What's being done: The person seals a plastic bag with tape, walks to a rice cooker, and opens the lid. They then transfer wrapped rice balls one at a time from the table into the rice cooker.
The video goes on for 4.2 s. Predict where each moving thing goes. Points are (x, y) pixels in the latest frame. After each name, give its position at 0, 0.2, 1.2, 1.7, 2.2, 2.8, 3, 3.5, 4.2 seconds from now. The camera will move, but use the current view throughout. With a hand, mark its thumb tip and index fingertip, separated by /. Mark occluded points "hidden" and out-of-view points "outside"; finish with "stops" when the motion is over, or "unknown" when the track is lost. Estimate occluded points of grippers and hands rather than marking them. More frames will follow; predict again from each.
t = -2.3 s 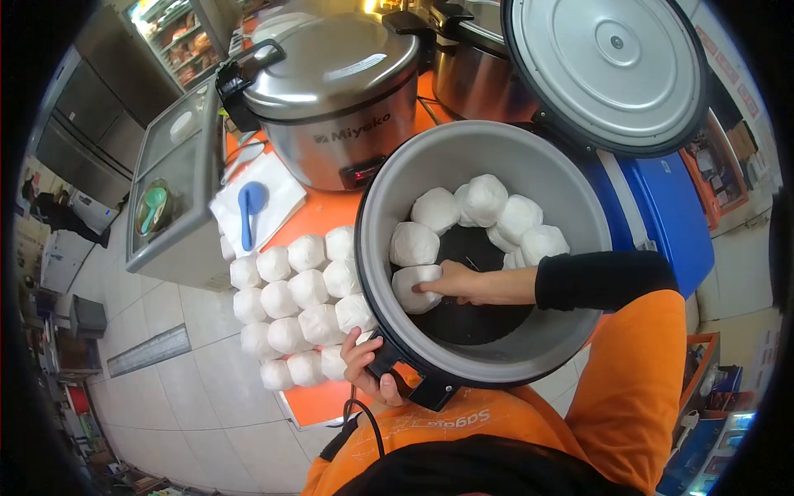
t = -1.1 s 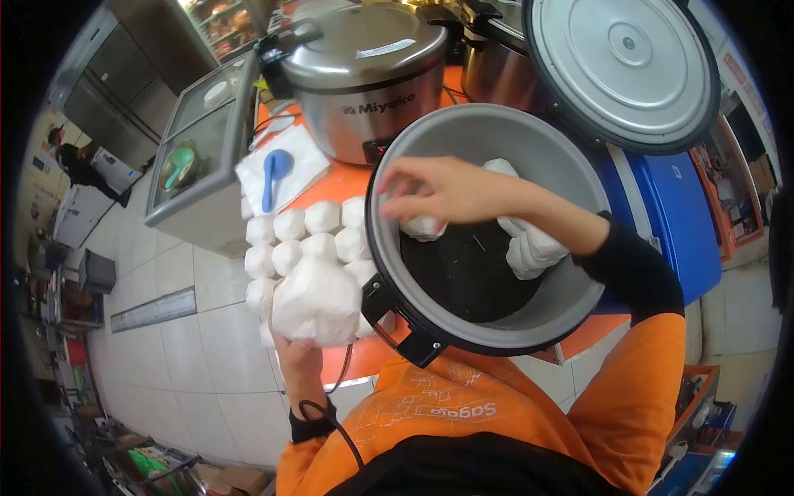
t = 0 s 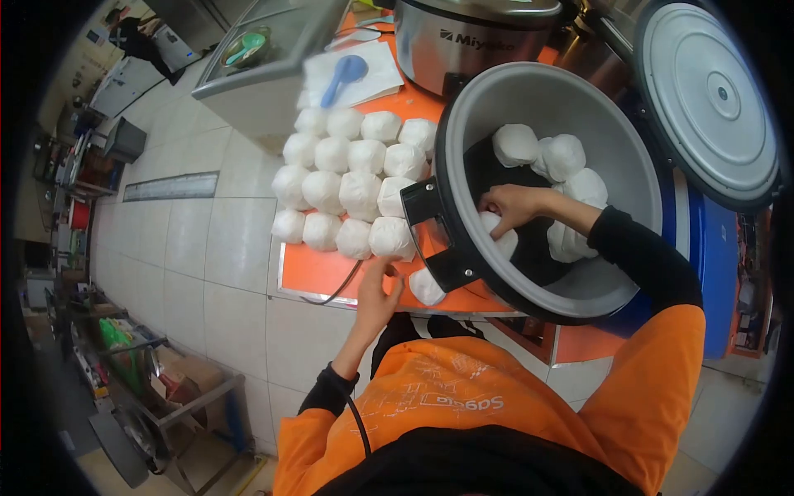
white wrapped rice ball: (499, 236) (509, 246) (390, 287) (379, 286) stops
white wrapped rice ball: (596, 222) (596, 222) (601, 235) (647, 357) (575, 342) stops
white wrapped rice ball: (572, 239) (572, 239) (572, 239) (572, 239) (572, 239) (584, 235) (597, 220) (605, 374) (596, 346)
white wrapped rice ball: (564, 155) (564, 155) (564, 155) (564, 155) (564, 155) (564, 155) (564, 155) (562, 151) (330, 205)
left hand: (403, 278)/(397, 259) (378, 269)/(373, 255) (391, 297)/(375, 274) (427, 279)/(455, 263) (473, 237)/(476, 204) (504, 226)/(530, 199) (576, 178)/(568, 161) (575, 155)/(552, 138) (327, 231)/(273, 140)
right hand: (499, 241)/(483, 207) (507, 260)/(496, 225) (614, 244)/(590, 218) (651, 376)/(667, 333) (636, 334)/(641, 327) (596, 233)/(588, 222) (615, 240)/(613, 218) (615, 379)/(612, 377) (602, 192)/(596, 182)

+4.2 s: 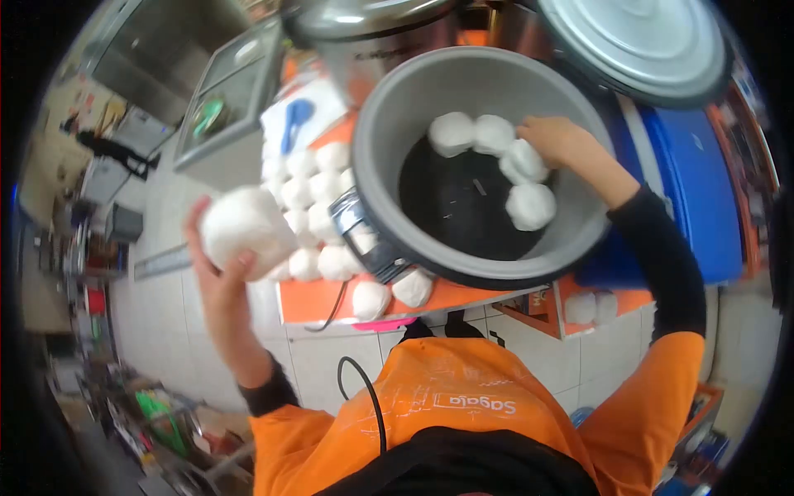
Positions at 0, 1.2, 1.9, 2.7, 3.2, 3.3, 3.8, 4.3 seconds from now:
white wrapped rice ball: (246, 232) (373, 292) stops
white wrapped rice ball: (526, 159) (368, 371) (334, 307) stops
white wrapped rice ball: (452, 133) (452, 133) (451, 133) (428, 168) (264, 288) (260, 303) (298, 298) (290, 299)
white wrapped rice ball: (531, 206) (531, 206) (531, 206) (531, 206) (531, 206) (527, 209) (522, 195) (278, 289)
left hand: (246, 250)/(206, 198) (344, 377)/(357, 318) (331, 311)/(313, 302) (322, 222)/(292, 184) (253, 295)/(240, 277) (258, 311)/(244, 306) (291, 304)/(273, 301) (288, 309)/(268, 272)
right hand: (540, 147)/(531, 140) (350, 391)/(341, 337) (445, 126)/(469, 120) (427, 179)/(425, 155) (526, 202)/(512, 187) (535, 208)/(514, 199) (539, 206)/(517, 178) (257, 301)/(265, 253)

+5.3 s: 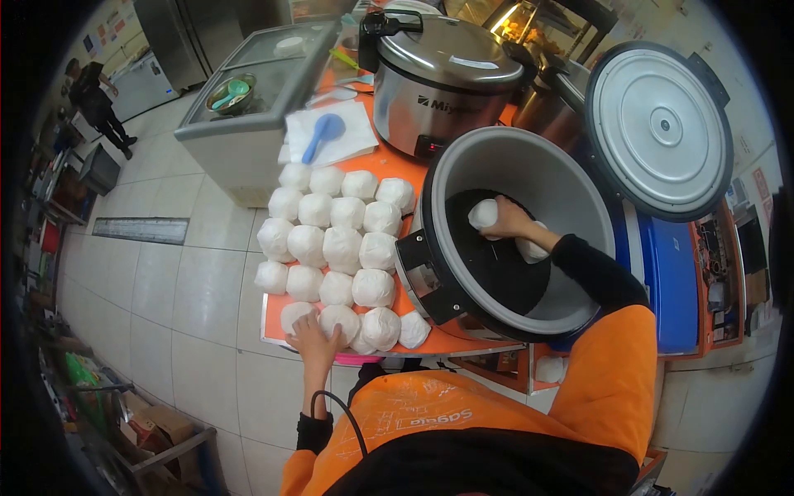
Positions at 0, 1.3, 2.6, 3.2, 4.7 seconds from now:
white wrapped rice ball: (485, 215) (299, 315) stops
white wrapped rice ball: (533, 246) (538, 239) (337, 322) stops
white wrapped rice ball: (272, 277) (272, 277) (272, 276) (277, 280) (466, 179)
left hand: (335, 326)/(314, 311) (296, 325)/(280, 314) (260, 277)/(248, 264) (275, 277)/(266, 270) (487, 178)/(474, 117)
right hand: (483, 232)/(498, 198) (554, 249)/(540, 223) (336, 322)/(355, 302) (357, 295)/(386, 280) (519, 180)/(482, 151)

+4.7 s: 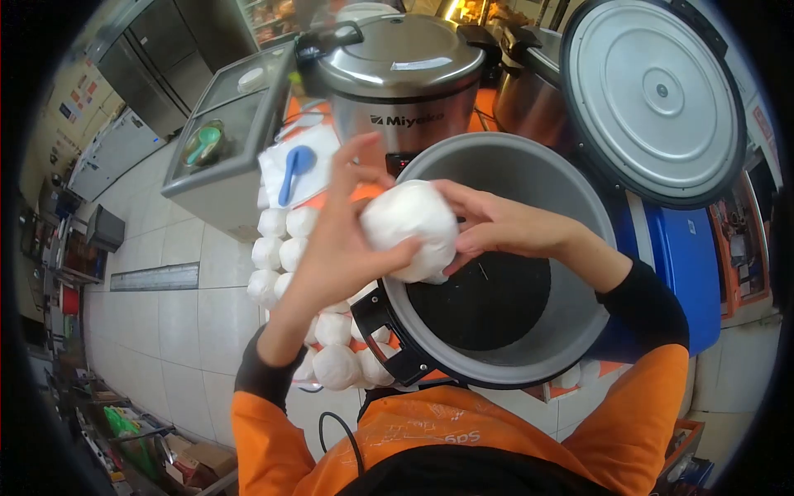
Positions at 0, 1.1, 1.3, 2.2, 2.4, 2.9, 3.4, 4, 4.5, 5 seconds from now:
white wrapped rice ball: (409, 229) (445, 236) (444, 231) stops
white wrapped rice ball: (264, 288) (264, 288) (264, 288) (263, 293) (260, 296) (233, 314) (248, 365) (332, 288) (449, 310) (437, 301)
white wrapped rice ball: (295, 291) (295, 291) (295, 291) (287, 295) (282, 302) (488, 222) (480, 212) stops
left hand: (416, 244)/(390, 163) (237, 361)/(218, 349) (242, 337)/(230, 324) (262, 296)/(252, 289) (253, 299)/(249, 292) (219, 322)/(227, 306) (237, 377)/(242, 357) (317, 324)/(287, 241) (272, 277)/(214, 229) (249, 338)/(228, 322)
right hand: (454, 244)/(412, 202) (436, 274)/(444, 203) (438, 249)/(449, 209) (292, 310)/(286, 277) (281, 320)/(279, 285) (459, 254)/(520, 207) (480, 217)/(498, 205) (457, 234)/(434, 201) (452, 306)/(448, 303) (438, 317)/(456, 291)

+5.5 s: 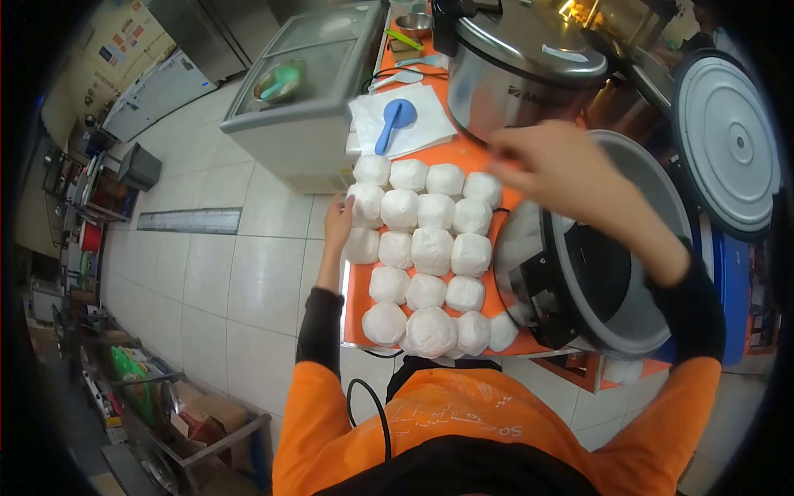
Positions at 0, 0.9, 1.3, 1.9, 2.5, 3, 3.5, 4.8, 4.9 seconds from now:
white wrapped rice ball: hidden hidden hidden (551, 279) (551, 279) (551, 279) (544, 279) (574, 271) (574, 271)
white wrapped rice ball: (365, 202) (353, 229) (462, 342) (591, 306) (571, 306) (599, 301) stops
white wrapped rice ball: (399, 208) (399, 208) (399, 208) (385, 217) (372, 243) (609, 210) (358, 283) (616, 302) (607, 304)
left hand: (354, 198)/(345, 197) (351, 243)/(339, 210) (377, 208)/(376, 203) (383, 214)/(372, 206) (348, 244)/(347, 221) (604, 205)/(558, 142) (324, 289)/(341, 256) (645, 238)/(592, 110) (601, 247)/(520, 128)
right hand: (499, 174)/(510, 162) (355, 252)/(375, 206) (487, 348)/(466, 318) (594, 305)/(579, 296) (582, 312)/(578, 285) (566, 304)/(564, 259) (556, 290)/(542, 257) (615, 308)/(601, 291) (606, 310)/(594, 287)

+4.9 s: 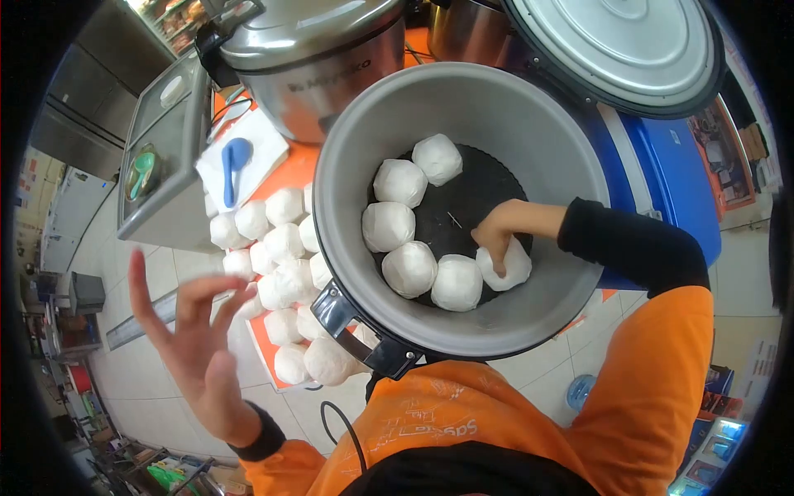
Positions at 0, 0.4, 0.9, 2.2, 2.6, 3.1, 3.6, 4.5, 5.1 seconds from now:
white wrapped rice ball: (504, 264) (497, 271) (492, 279) stops
white wrapped rice ball: (283, 326) (283, 326) (283, 326) (197, 317) (516, 222) (523, 234) (514, 255) stops
white wrapped rice ball: (247, 300) (247, 300) (247, 300) (251, 326) (222, 344) (220, 344) (291, 275) (494, 183) hidden
left hand: (233, 350)/(142, 249) (202, 376)/(178, 358) (228, 346)/(221, 333) (248, 332)/(232, 335) (214, 355)/(216, 340) (216, 347)/(221, 313) (247, 311)/(251, 191) (207, 365)/(185, 344) (262, 294)/(253, 285)
right hand: (505, 271)/(487, 245) (505, 265)/(485, 238) (232, 251)/(219, 231) (229, 315)/(195, 298) (530, 229)/(501, 210) (527, 229)/(514, 223) (436, 255)/(399, 235) (493, 182)/(489, 171) (496, 168)/(475, 153)

